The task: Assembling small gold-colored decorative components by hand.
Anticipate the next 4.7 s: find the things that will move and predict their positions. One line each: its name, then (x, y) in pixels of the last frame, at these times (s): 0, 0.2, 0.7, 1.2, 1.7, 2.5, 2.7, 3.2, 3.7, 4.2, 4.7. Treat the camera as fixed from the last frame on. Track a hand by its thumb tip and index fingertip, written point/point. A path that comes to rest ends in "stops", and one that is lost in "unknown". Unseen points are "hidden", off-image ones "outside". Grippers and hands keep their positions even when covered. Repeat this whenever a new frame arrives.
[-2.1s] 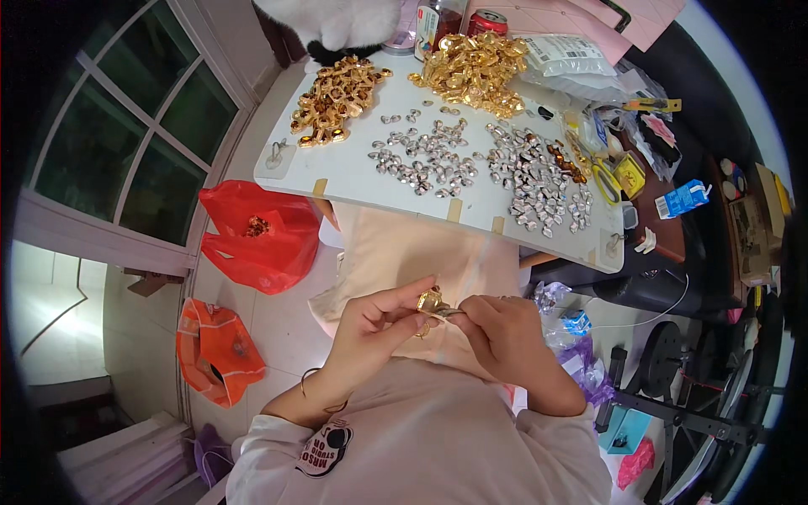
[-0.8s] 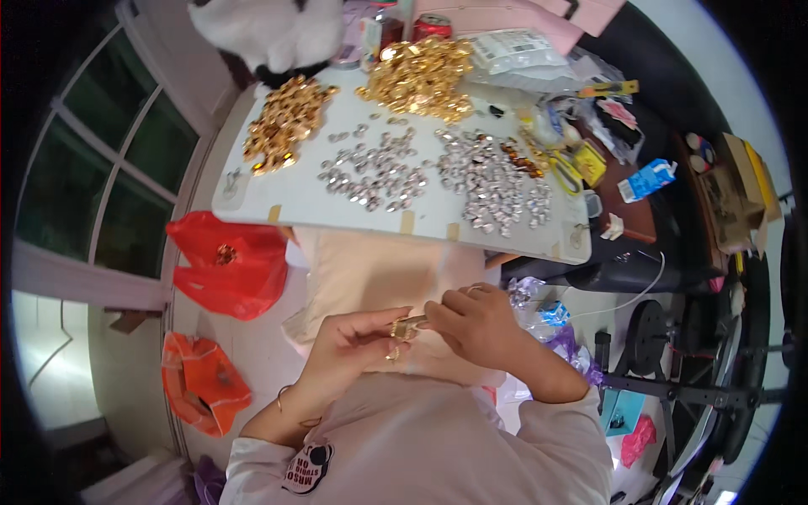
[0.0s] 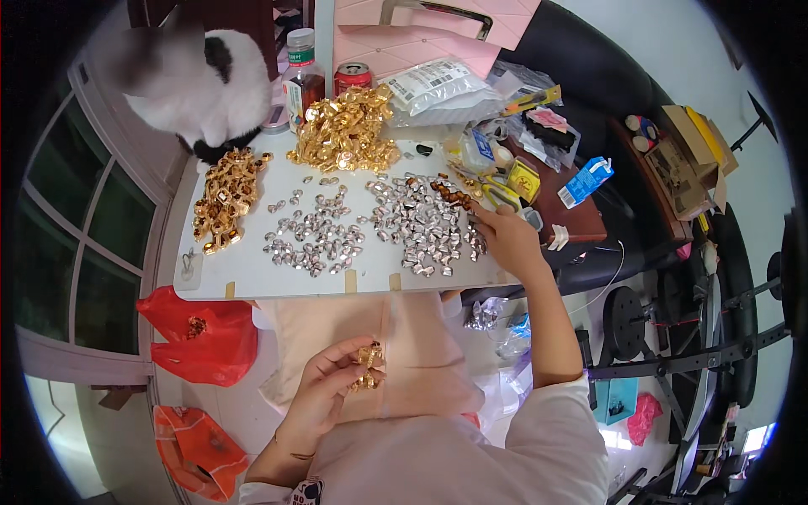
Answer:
gold linked ornament: (367, 366) (372, 366) (373, 370) (373, 383) (372, 379) (366, 375) (368, 374) (355, 354) (365, 359) (362, 359) (356, 357)
metal tweezers: (394, 352) (397, 347) (406, 334) (418, 359) (400, 376) (386, 368) (387, 367) (385, 361) (392, 352) (377, 361) (386, 365)
rectangular amber rhinestone: (467, 203) (462, 199) (428, 265) (376, 363) (371, 364) (366, 363) (368, 363) (365, 357) (363, 351) (361, 354) hidden
left hand: (361, 370)/(371, 342) (365, 371)/(374, 339) (357, 369)/(372, 341) (360, 376)/(372, 351) (369, 375)/(374, 349) (359, 371)/(369, 347) (361, 372)/(368, 345) (362, 375)/(360, 344) (357, 368)/(349, 330) (358, 371)/(351, 334) (348, 370)/(342, 322)
right hand: (483, 226)/(475, 204) (481, 223)/(470, 202) (440, 343)/(404, 328) (425, 367)/(384, 359) (427, 376)/(389, 366) (391, 372)/(394, 375) (390, 370)/(396, 381) (391, 365)/(394, 380) (392, 361)/(398, 368) (377, 367)/(391, 371) (367, 388)/(363, 359)

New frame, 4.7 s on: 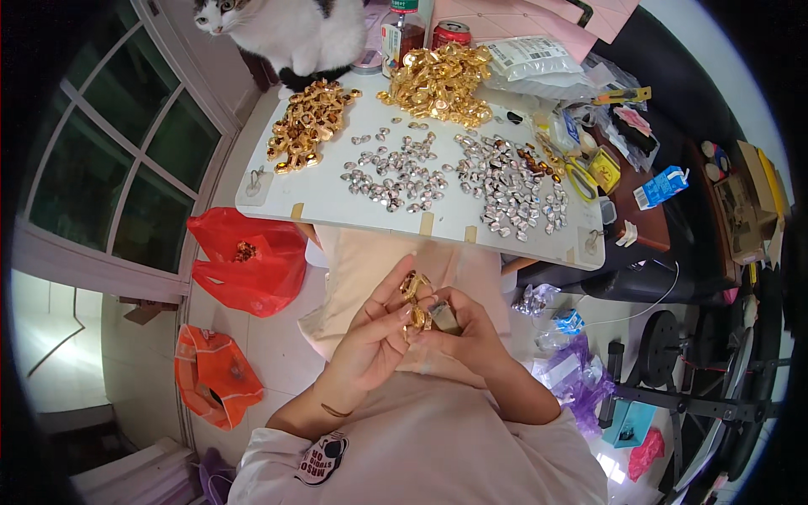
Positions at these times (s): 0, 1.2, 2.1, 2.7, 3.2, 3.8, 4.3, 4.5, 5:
metal tweezers: (443, 316) (438, 325) hidden hidden hidden (465, 318) (463, 320) (468, 322) (458, 320)
rectangular amber rhinestone: hidden hidden hidden (546, 172) (550, 172) (430, 296) (428, 295) (431, 294) (427, 302)
left hand: (405, 311)/(408, 263) (401, 317)/(412, 295) (396, 300)/(401, 279) (406, 297)/(413, 270) (409, 297)/(415, 268) (413, 300)/(414, 271) (415, 302)/(415, 271) (421, 304)/(418, 273) (413, 304)/(416, 274)
right hand: (419, 335)/(421, 304) (444, 333)/(450, 331) (523, 274)/(517, 245) (557, 192)/(554, 176) (563, 205)/(555, 183) (465, 330)/(435, 298) (463, 332)/(434, 297) (468, 337)/(438, 298) (465, 322)/(452, 314)

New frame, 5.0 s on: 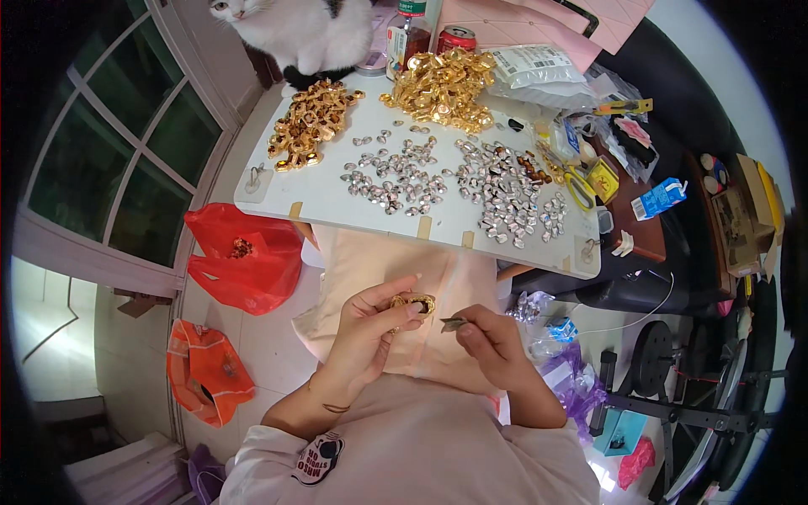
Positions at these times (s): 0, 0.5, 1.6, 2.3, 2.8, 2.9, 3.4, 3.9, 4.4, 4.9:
gold linked ornament: (412, 303) (410, 311) (403, 305) (399, 301) (384, 284) (387, 279) (414, 267) (415, 281) (424, 308) (436, 308)
metal tweezers: (453, 324) (443, 319) (432, 314) (461, 325) (659, 468) (658, 473) (665, 446) (658, 339) (643, 280) (587, 295)
left hand: (408, 307)/(412, 277) (418, 320)/(419, 282) (412, 314)/(414, 281) (397, 309)/(395, 271) (396, 289)/(389, 254) (393, 285)/(385, 249) (415, 274)/(407, 238) (409, 275)/(411, 249) (416, 310)/(421, 281) (423, 311)/(438, 282)
right hand: (460, 327)/(448, 318) (446, 322)/(447, 332) (429, 322)/(438, 322) (467, 339)/(459, 346) (646, 483)/(649, 489) (649, 482)/(648, 488) (654, 431)/(659, 426) (616, 289)/(633, 268) (646, 289)/(664, 267) (540, 332)/(547, 317)

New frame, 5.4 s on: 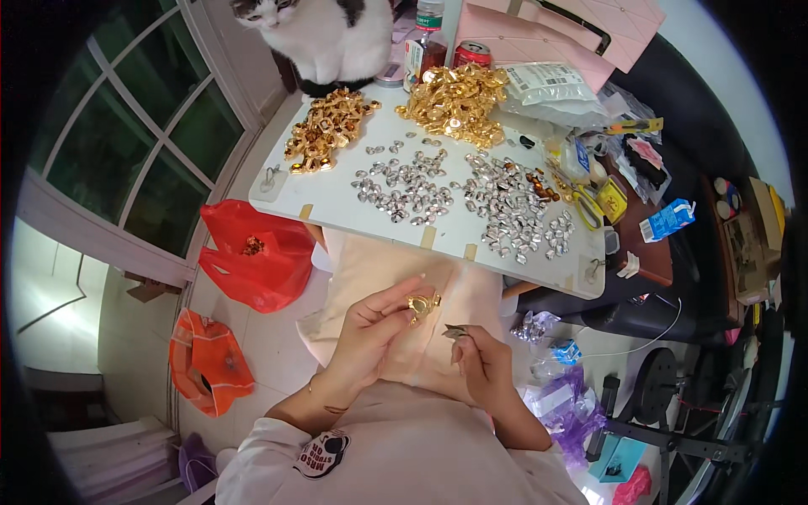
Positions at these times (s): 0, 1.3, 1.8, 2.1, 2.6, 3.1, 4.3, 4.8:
gold linked ornament: (422, 306) (394, 260) (382, 267) (388, 266) (379, 281) (383, 272) (396, 304) (396, 309)
metal tweezers: (457, 332) hidden (444, 176) (431, 180) (420, 225) (404, 287) (443, 317) (447, 320)
oval amber rhinestone: hidden hidden (414, 170) (414, 170) (410, 171) (396, 274) (399, 294) (401, 295)
left hand: (408, 314)/(419, 278) (381, 252)/(362, 193) (370, 268)/(358, 203) (375, 270)/(369, 208) (369, 288)/(373, 242) (370, 284)/(365, 245) (387, 305)/(391, 266) (393, 303)/(400, 268)
right hand: (465, 337)/(452, 334) (428, 209)/(426, 192) (459, 184)/(450, 172) (445, 188)/(434, 175) (431, 189)/(416, 173) (428, 313)/(402, 274) (441, 339)/(403, 302) (448, 335)/(410, 298)

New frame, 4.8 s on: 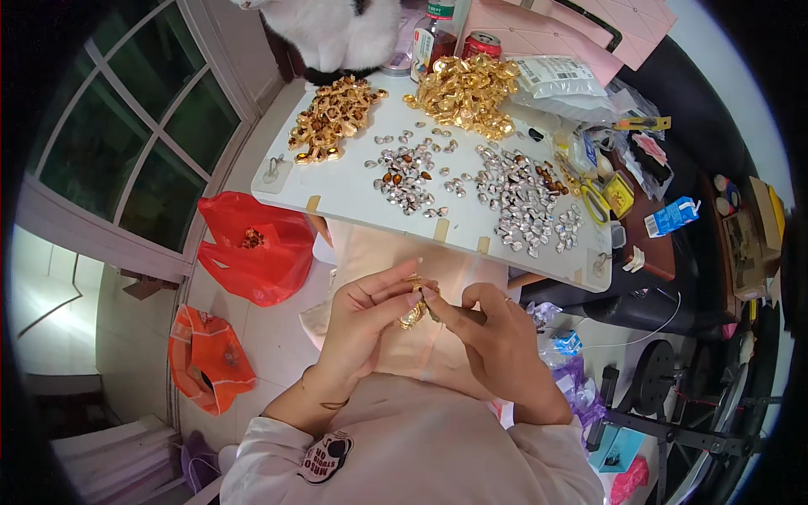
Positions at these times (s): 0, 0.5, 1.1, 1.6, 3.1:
metal tweezers: (467, 314) (464, 316) (452, 317) (451, 336) (458, 332)
left hand: (412, 297)/(418, 261) (413, 298)/(417, 261) (415, 305)/(424, 266) (416, 309)/(418, 259) (429, 325)/(438, 288)
right hand: (466, 329)/(431, 292) (465, 328)/(431, 294) (470, 334)/(439, 300) (462, 308)/(445, 345) (460, 337)/(468, 336)

